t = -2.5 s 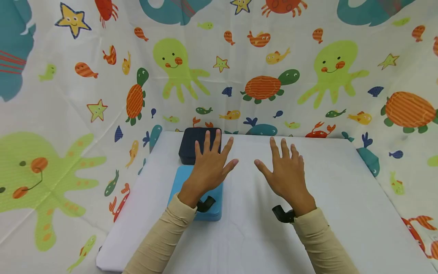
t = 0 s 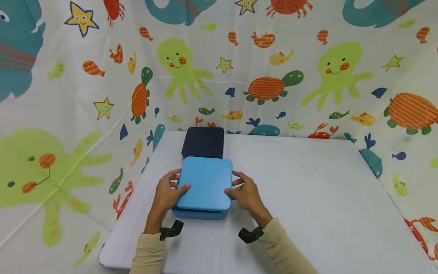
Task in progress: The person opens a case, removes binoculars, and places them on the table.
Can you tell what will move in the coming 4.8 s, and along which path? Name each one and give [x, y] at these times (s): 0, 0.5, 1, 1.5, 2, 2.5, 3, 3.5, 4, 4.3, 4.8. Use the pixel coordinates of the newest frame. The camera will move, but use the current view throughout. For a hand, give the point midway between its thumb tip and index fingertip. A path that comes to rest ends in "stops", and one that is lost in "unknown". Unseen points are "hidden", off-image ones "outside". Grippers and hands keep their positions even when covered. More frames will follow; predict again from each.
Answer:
light blue square lid: [205, 183] [223, 181] [242, 182] [256, 183] [267, 189] [267, 193] [265, 195] stops
left hand: [181, 177] [198, 176] [217, 176] [232, 178] [243, 182] [245, 186] [243, 188] [243, 190] [244, 184] [233, 177] [206, 175]
right hand: [226, 182] [244, 180] [263, 182] [278, 184] [288, 190] [287, 194] [284, 196] [283, 199] [279, 190] [263, 184] [232, 177]

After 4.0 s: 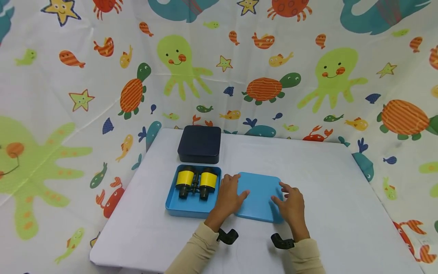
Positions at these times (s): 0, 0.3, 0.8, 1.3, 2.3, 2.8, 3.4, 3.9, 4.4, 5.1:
yellow and black binoculars: [196, 181] [196, 181] [196, 181] [196, 181] [196, 185] [196, 187] [196, 185] [207, 177] [229, 179] [256, 184]
left hand: [240, 183] [230, 176] [202, 173] [183, 174] [182, 181] [178, 184] [177, 181] [188, 174] [211, 175] [238, 180]
right hand: [274, 191] [259, 184] [228, 176] [209, 178] [203, 184] [204, 186] [205, 183] [218, 177] [241, 179] [269, 185]

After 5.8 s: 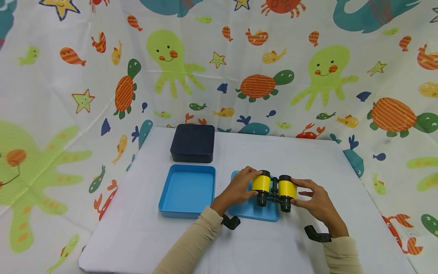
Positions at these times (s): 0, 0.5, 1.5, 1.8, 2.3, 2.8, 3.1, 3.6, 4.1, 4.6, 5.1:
yellow and black binoculars: [274, 188] [288, 192] [309, 197] stops
left hand: [258, 183] [272, 187] [295, 193] [295, 193] [296, 194] [291, 187] [275, 171] [244, 155] [214, 145] [191, 141] [181, 140]
right hand: [287, 190] [301, 195] [322, 201] [322, 202] [325, 202] [315, 184] [297, 167] [269, 156] [248, 150] [229, 147] [212, 145]

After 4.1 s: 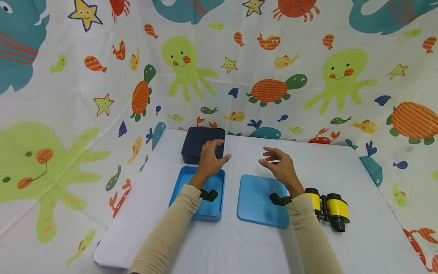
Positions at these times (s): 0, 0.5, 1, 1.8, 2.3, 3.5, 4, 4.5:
dark navy square lid: [203, 142] [203, 142] [203, 142] [204, 142] [205, 141] [235, 142] [250, 146] [258, 150]
left hand: [224, 148] [202, 143] [192, 142] [185, 146] [185, 145] [214, 148] [230, 152] [239, 156]
right hand: [258, 154] [239, 151] [222, 148] [217, 148] [218, 150] [250, 152] [265, 156] [273, 161]

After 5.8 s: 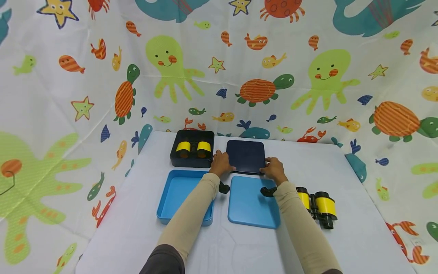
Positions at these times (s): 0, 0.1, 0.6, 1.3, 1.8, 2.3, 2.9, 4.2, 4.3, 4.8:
yellow and black binoculars: [194, 148] [194, 148] [194, 148] [194, 148] [194, 146] [194, 148] [195, 149] [222, 138] [226, 139] [247, 145]
left hand: [228, 164] [227, 164] [222, 146] [185, 142] [182, 144] [180, 145] [176, 147] [204, 136] [208, 137] [231, 144]
right hand: [261, 165] [260, 165] [246, 150] [210, 145] [201, 145] [199, 146] [201, 148] [232, 135] [237, 136] [259, 146]

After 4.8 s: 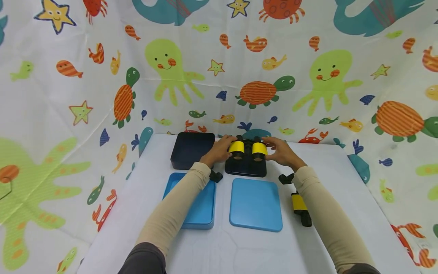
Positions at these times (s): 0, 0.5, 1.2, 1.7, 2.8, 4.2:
yellow and black binoculars: [248, 148] [265, 154] [283, 159] [289, 161] [291, 164] [291, 165]
left hand: [231, 146] [248, 152] [267, 157] [273, 158] [275, 162] [275, 163]
right hand: [259, 148] [277, 156] [295, 162] [301, 164] [302, 168] [303, 169]

